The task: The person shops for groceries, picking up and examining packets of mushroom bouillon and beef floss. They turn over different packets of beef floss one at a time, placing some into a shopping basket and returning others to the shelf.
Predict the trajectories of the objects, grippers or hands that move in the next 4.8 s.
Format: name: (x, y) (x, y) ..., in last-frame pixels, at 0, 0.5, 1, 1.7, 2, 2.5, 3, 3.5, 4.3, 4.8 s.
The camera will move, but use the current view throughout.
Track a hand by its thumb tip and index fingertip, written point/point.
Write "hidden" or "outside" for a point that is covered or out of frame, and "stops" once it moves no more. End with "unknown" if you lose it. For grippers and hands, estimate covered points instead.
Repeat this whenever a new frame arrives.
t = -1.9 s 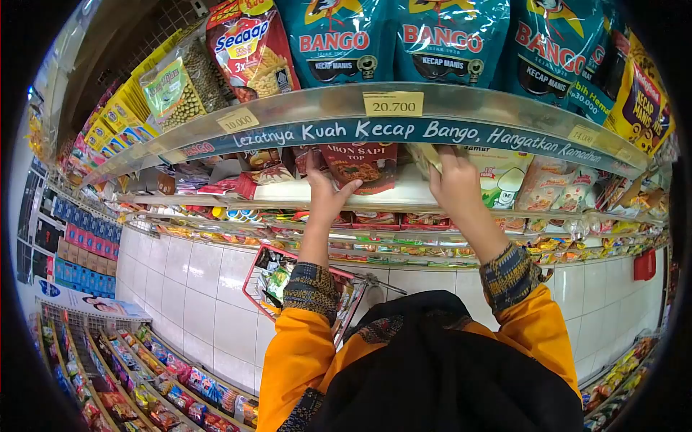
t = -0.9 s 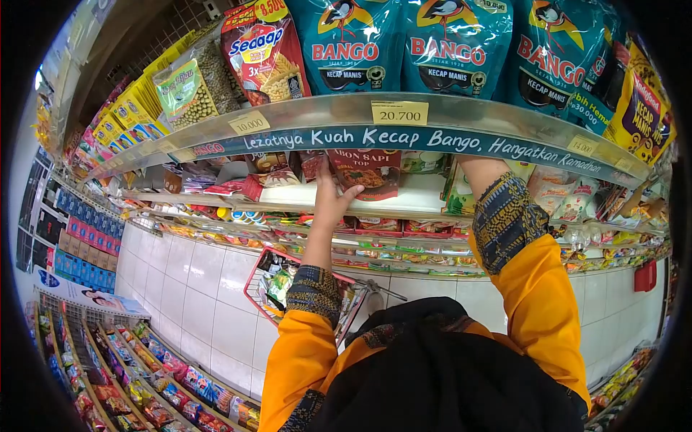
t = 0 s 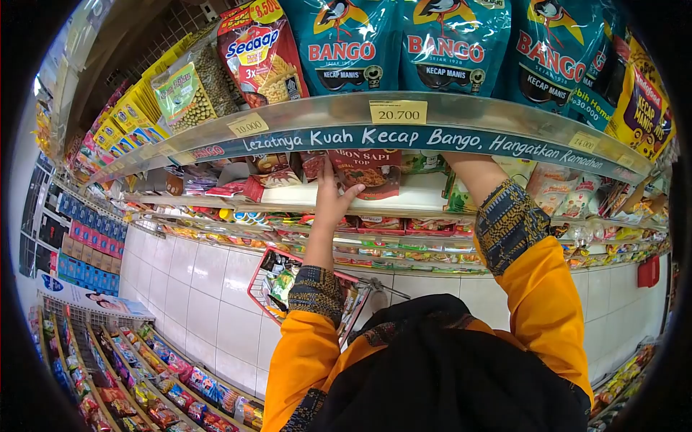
yellow-green mushroom bouillon packet: (284, 284) (284, 284) (284, 284) (284, 284) (284, 284) (284, 284) (284, 284) (282, 282) (242, 272) (311, 286)
left hand: (360, 186)/(326, 154) (363, 186)/(326, 154) (362, 186)/(327, 153) (362, 186)/(330, 156) (360, 183)/(334, 158) (248, 245)/(234, 238) (304, 313)/(299, 311) (302, 302)/(304, 303) (233, 293)/(240, 276) (288, 249)/(314, 245)

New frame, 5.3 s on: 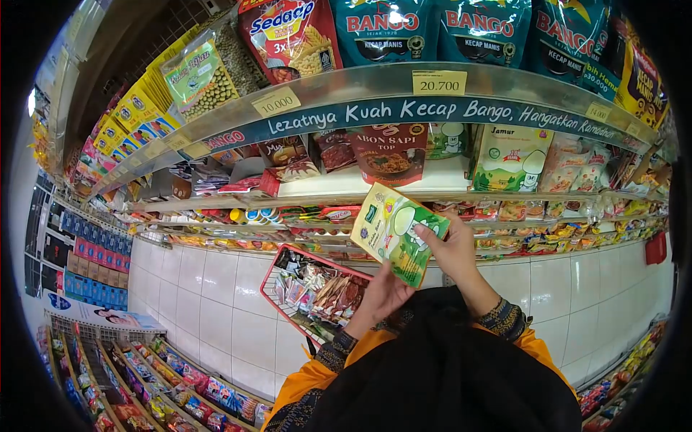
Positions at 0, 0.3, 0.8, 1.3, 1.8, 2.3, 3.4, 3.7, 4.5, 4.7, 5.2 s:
yellow-green mushroom bouillon packet: (399, 233) (403, 254) (408, 260) (487, 215) (459, 151) (447, 154) (450, 151) (457, 149) (449, 143) stops
left hand: (375, 256)/(405, 246) (394, 270)/(404, 262) (410, 298)/(409, 271) (416, 229)/(399, 203) (389, 164)/(345, 131) (377, 165)/(349, 132) (352, 180)/(330, 142) (342, 197)/(322, 158) (367, 189)/(334, 147) (377, 186)/(345, 146) (379, 181)/(349, 147)
right hand: (420, 228)/(426, 221) (423, 227)/(428, 222) (432, 272)/(428, 252) (490, 228)/(492, 203) (459, 142)/(461, 123) (457, 160)/(451, 125) (451, 133)/(457, 113) (471, 133)/(473, 113) unknown

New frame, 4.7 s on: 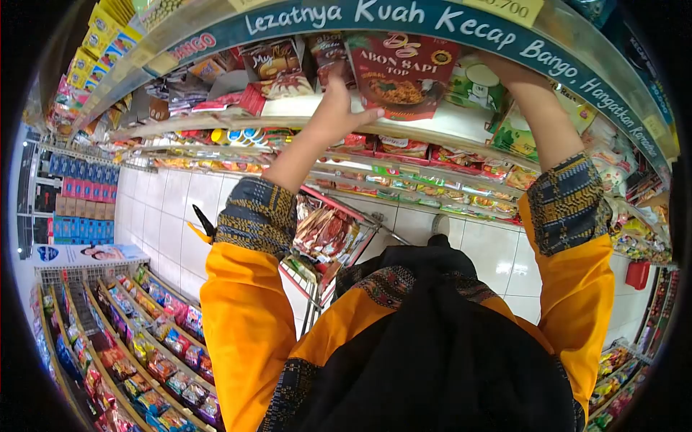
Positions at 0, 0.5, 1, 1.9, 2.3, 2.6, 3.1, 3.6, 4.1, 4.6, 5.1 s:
yellow-green mushroom bouillon packet: hidden hidden hidden hidden hidden hidden hidden hidden (269, 222) (356, 213) (377, 219)
left hand: (382, 115)/(349, 63) (385, 109)/(354, 64) (389, 111)/(356, 64) (364, 124)/(327, 78) (282, 161)/(255, 131) (250, 214)/(244, 207) (308, 258)/(302, 257) (312, 260)/(306, 262) (257, 232)/(248, 224) (319, 212)/(311, 174) (321, 185)/(320, 164)
right hand: (506, 53)/(506, 30) (485, 37)/(484, 15) (468, 89)/(465, 64) (459, 111)/(451, 101) (464, 123)/(458, 107) (493, 196)/(493, 188) (511, 291)/(509, 289) (519, 288)/(517, 284) (490, 217)/(490, 210) (395, 194)/(389, 190) (423, 184)/(415, 188)

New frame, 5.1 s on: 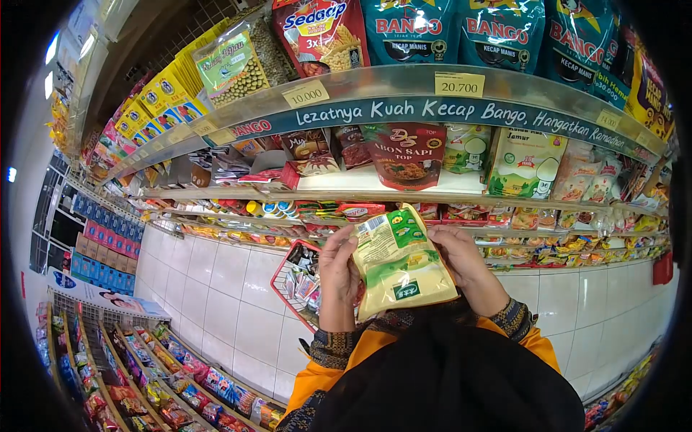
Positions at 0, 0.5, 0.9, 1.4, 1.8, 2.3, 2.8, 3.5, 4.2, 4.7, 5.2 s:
yellow-green mushroom bouillon packet: (398, 262) (393, 260) (402, 222) (397, 229) (399, 241) (396, 258) (404, 244) (487, 154) (469, 152) stops
left hand: (353, 240)/(351, 225) (388, 257)/(408, 255) (388, 258)/(397, 256) (381, 249)/(376, 232) (365, 231)/(364, 224) (385, 255)/(380, 243) (384, 245)/(383, 234) (410, 186)/(363, 156) (409, 183)/(370, 156) (408, 182)/(367, 158) (399, 187)/(358, 161)
right hand: (430, 230)/(424, 234) (437, 242)/(433, 223) (441, 223)/(443, 221) (440, 228)/(443, 228) (436, 237)/(439, 238) (413, 259)/(407, 256) (418, 264)/(418, 243) (489, 161)/(498, 146) (466, 156)/(493, 133) (457, 173)/(475, 135) (459, 174)/(473, 138)

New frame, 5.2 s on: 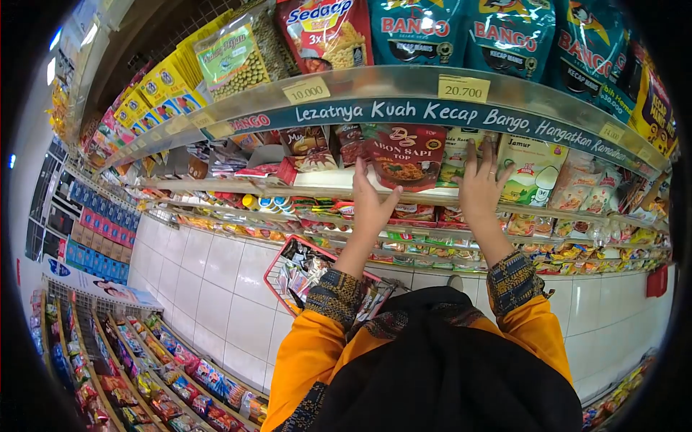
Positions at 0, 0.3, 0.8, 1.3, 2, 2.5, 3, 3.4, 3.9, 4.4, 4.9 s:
yellow-green mushroom bouillon packet: hidden hidden hidden hidden hidden hidden (312, 260) (378, 264) (436, 220) (511, 183) (476, 158)
left hand: (396, 188)/(356, 160) (293, 224)/(265, 214) (280, 303)/(272, 304) (315, 309)/(310, 313) (325, 311)/(320, 318) (307, 310)/(303, 312) (299, 276)/(300, 254) (340, 259)/(362, 241) (414, 265)/(412, 237) (427, 207)/(407, 175) (414, 177)/(363, 135)
right hand: (458, 177)/(474, 143) (457, 178)/(468, 151) (461, 187)/(464, 173) (433, 212)/(444, 183) (432, 163)/(440, 157) (448, 187)/(462, 168) (423, 240)/(422, 222) (405, 261)/(394, 245) (446, 233)/(452, 208) (498, 212)/(520, 169) (468, 178)/(482, 149)

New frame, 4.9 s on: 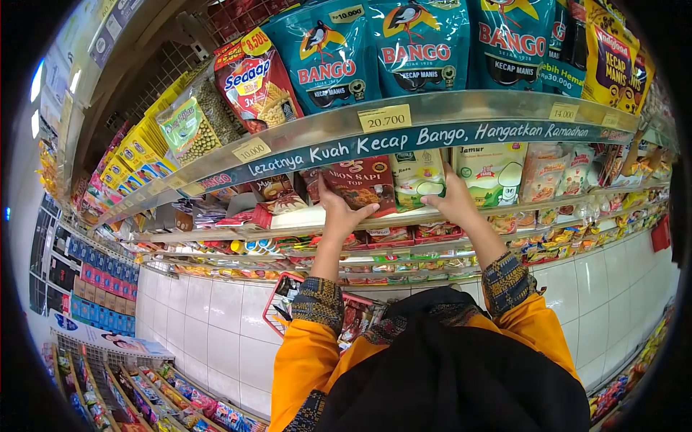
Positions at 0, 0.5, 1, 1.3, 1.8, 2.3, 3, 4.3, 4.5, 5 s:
red Abon Sapi beef floss pouch: (362, 186) (362, 187) (362, 187) (364, 186) (369, 183) (361, 190) (375, 180) (370, 184) (362, 185) (361, 183)
yellow-green mushroom bouillon packet: (419, 178) (422, 178) (417, 182) (416, 183) (403, 180) stops
left hand: (375, 203)/(320, 174) (376, 204)/(327, 173) (376, 205)/(325, 176) (379, 207)/(329, 177) (380, 217)/(331, 179) (355, 216)/(324, 174) (319, 176)/(317, 172) (317, 199)/(304, 187) (320, 204)/(309, 189) (345, 217)/(329, 196)
right hand: (425, 195)/(435, 163) (433, 202)/(457, 164) (440, 205)/(446, 162) (442, 208)/(453, 175) (391, 202)/(403, 177) (387, 202)/(390, 199) (398, 192)/(407, 192) (392, 188)/(397, 182) stops

